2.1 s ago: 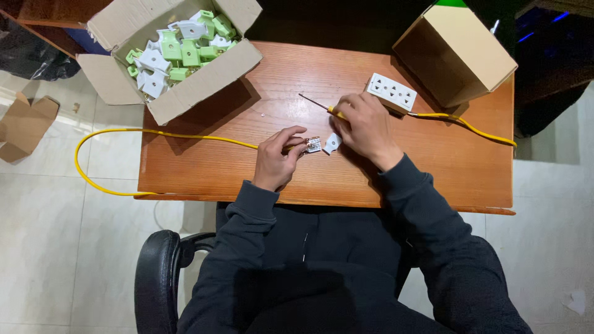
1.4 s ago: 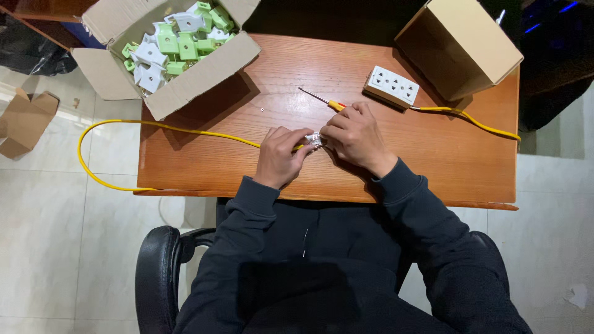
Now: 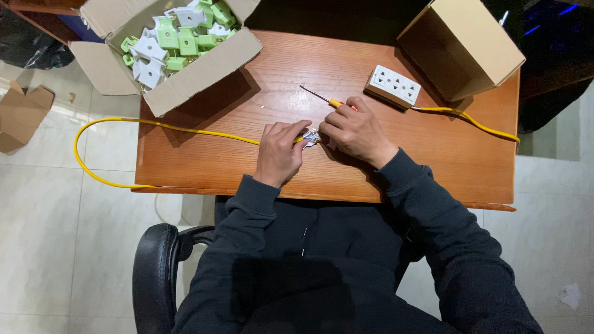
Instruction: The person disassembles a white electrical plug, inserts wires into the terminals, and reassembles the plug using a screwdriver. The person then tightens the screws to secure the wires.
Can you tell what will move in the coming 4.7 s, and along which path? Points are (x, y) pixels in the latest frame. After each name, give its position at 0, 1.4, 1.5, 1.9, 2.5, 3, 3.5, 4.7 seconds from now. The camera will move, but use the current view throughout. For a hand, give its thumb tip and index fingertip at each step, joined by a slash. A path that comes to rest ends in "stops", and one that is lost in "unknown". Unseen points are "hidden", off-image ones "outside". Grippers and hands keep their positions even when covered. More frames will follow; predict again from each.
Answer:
white plug base with prongs: (311, 137) (311, 139) (312, 140) (311, 140) (318, 131) (315, 120) (312, 125) (311, 127)
white plug cover: hidden hidden hidden hidden hidden (340, 146) (328, 131) (311, 124)
left hand: (305, 143)/(309, 123) (313, 146)/(313, 136) (311, 147)/(313, 136) (312, 147)/(314, 137) (318, 138)/(319, 129) (316, 129)/(316, 113) (313, 137)/(316, 110) (314, 137)/(309, 119)
right hand: (329, 125)/(329, 129) (321, 141)/(326, 140) (323, 136)/(325, 136) (323, 136)/(325, 137) (334, 132)/(329, 134) (345, 137)/(339, 132) (333, 141)/(336, 125) (321, 128)/(319, 117)

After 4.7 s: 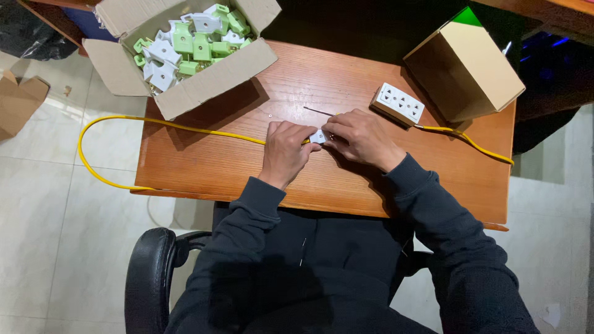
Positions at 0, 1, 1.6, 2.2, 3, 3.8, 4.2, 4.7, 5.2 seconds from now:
white plug base with prongs: (316, 139) (315, 141) (318, 142) (319, 142) (324, 142) (324, 141) (322, 140) (324, 138) (287, 136)
white plug cover: (317, 136) (315, 138) (318, 139) (319, 140) (323, 138) (323, 138) (321, 136) (322, 136) (287, 137)
yellow cable: (183, 127) (178, 128) (181, 128) (185, 130) (185, 132) (192, 133) (193, 133) (195, 132) (174, 139)
left hand: (319, 150)/(316, 132) (311, 146)/(307, 136) (315, 146)/(310, 145) (320, 148)/(317, 137) (319, 149)/(327, 139) (323, 145)/(323, 142) (324, 143)/(322, 140) (325, 143)/(323, 133) (292, 145)/(286, 137)
right hand: (327, 141)/(325, 131) (319, 147)/(319, 132) (318, 147)/(317, 135) (321, 143)/(319, 132) (327, 141)/(325, 129) (327, 146)/(328, 128) (324, 142)/(326, 130) (323, 139)/(326, 128) (295, 116)/(292, 112)

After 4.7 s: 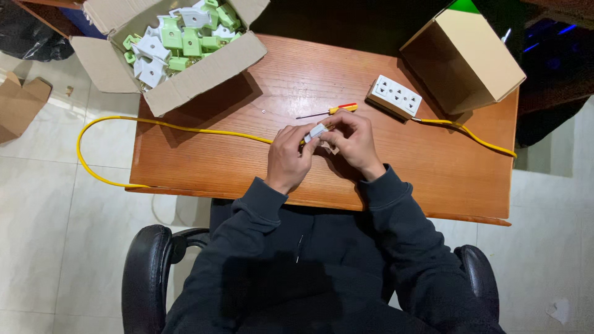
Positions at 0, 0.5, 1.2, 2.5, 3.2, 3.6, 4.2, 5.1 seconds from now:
yellow and red screwdriver: (329, 111) (329, 111) (329, 111) (329, 111) (329, 111) (329, 111) (332, 108) (355, 122)
white plug base with prongs: (317, 133) (280, 131) (281, 130) (324, 129) (323, 129) (322, 128) (320, 117) (318, 115)
white plug cover: (316, 130) (280, 132) (281, 132) (324, 131) (323, 132) (322, 131) (320, 119) (318, 117)
yellow cable: (186, 129) (166, 137) (164, 141) (190, 140) (191, 141) (190, 140) (187, 137) (188, 135)
left hand: (319, 138)/(317, 127) (286, 140)/(280, 132) (284, 138)/(281, 133) (322, 138)/(317, 123) (322, 139)/(317, 128) (324, 138)/(322, 131) (325, 133)/(319, 120) (321, 129)/(314, 118)
right hand: (316, 133)/(320, 122) (289, 111)/(285, 107) (265, 115)/(264, 113) (329, 133)/(332, 105) (329, 134)/(333, 103) (324, 132)/(334, 100) (340, 123)/(339, 109) (358, 137)/(359, 127)

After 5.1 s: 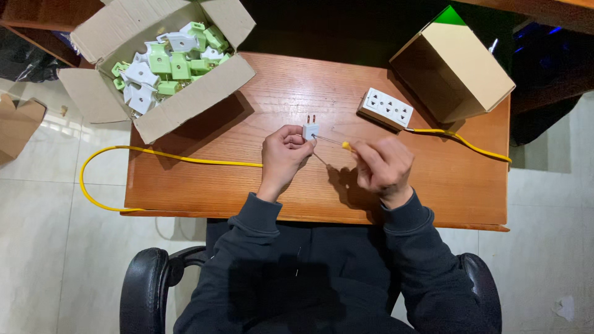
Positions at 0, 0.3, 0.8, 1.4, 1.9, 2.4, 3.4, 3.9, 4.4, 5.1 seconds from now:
yellow and red screwdriver: (344, 145) (343, 146) (346, 145) (344, 143) (345, 143) (344, 142) (341, 133) (339, 132) (347, 146) (342, 142)
right hand: (350, 155)/(350, 144) (344, 153)/(353, 145) (340, 149)/(362, 146) (337, 151)/(354, 139) (336, 152)/(354, 132) (336, 148)/(356, 137) (343, 138)/(355, 128) (338, 137)/(343, 130) (348, 153)/(358, 147) (339, 148)/(350, 139)

